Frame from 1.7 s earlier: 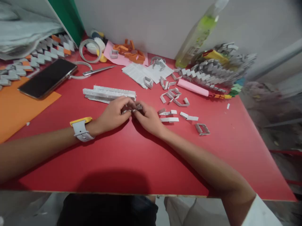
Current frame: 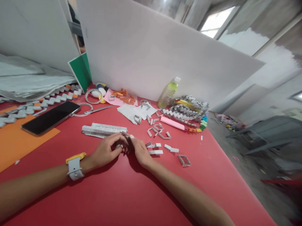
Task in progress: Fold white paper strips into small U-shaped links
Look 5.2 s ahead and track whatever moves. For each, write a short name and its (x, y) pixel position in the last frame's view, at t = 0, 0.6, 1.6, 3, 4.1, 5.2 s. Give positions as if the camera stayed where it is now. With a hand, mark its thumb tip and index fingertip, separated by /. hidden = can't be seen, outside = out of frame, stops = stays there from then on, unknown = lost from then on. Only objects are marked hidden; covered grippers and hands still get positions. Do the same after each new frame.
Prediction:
left hand: (122, 145)/(125, 148) (121, 147)/(124, 150) (127, 144)/(128, 143) (128, 142)/(127, 140) (127, 142)/(127, 142) (126, 144)/(125, 145)

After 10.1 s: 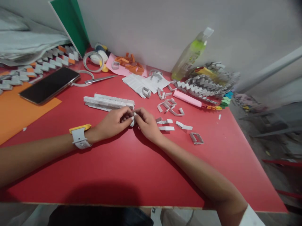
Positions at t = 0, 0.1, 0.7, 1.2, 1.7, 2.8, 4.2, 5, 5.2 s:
folded white paper strip: (133, 121) (133, 121) (133, 119) (119, 133) stops
pile of long white paper strips: (109, 102) (109, 102) (109, 102) (109, 102) (109, 102) (114, 100) (118, 97) stops
left hand: (133, 118)/(132, 119) (134, 118)/(132, 119) (135, 115)/(133, 118) (127, 107)/(129, 101) (123, 103)/(125, 103) (125, 106)/(128, 109) (129, 115)/(129, 117) (131, 117)/(124, 120) (131, 118)/(124, 120)
right hand: (135, 114)/(132, 115) (135, 114)/(132, 115) (136, 113)/(132, 111) (137, 112)/(133, 108) (135, 112)/(133, 111) (133, 114)/(127, 107) (135, 108)/(134, 114) (133, 110)/(132, 115) (133, 110)/(132, 116)

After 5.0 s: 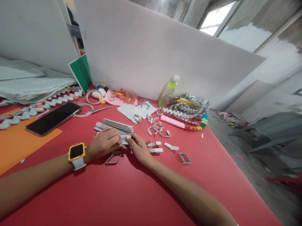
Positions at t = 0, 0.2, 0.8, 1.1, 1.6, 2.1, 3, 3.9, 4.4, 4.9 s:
white printed paper strip: (124, 139) (123, 140) (125, 141) (125, 141) (126, 140) (125, 140) (128, 137) stops
left hand: (124, 143)/(118, 146) (124, 143)/(118, 146) (125, 144)/(120, 146) (126, 146)/(122, 146) (125, 144)/(122, 145) (125, 145)/(122, 146) (123, 138)/(128, 135) (120, 138)/(128, 136) (122, 138)/(127, 136) (123, 138)/(126, 134)
right hand: (126, 137)/(125, 141) (126, 136)/(125, 141) (125, 138)/(124, 142) (125, 139)/(124, 142) (126, 139)/(124, 142) (126, 140)/(124, 142) (128, 134)/(127, 139) (128, 133)/(131, 135) (135, 128)/(135, 136) (132, 132)/(134, 134)

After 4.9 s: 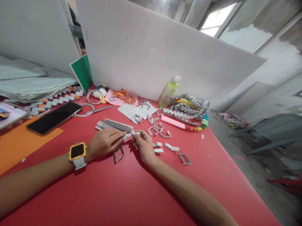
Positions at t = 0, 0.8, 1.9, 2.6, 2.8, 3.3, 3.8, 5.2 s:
left hand: (124, 138)/(127, 134) (121, 141)/(129, 139) (124, 143)/(130, 144) (124, 140)/(129, 138) stops

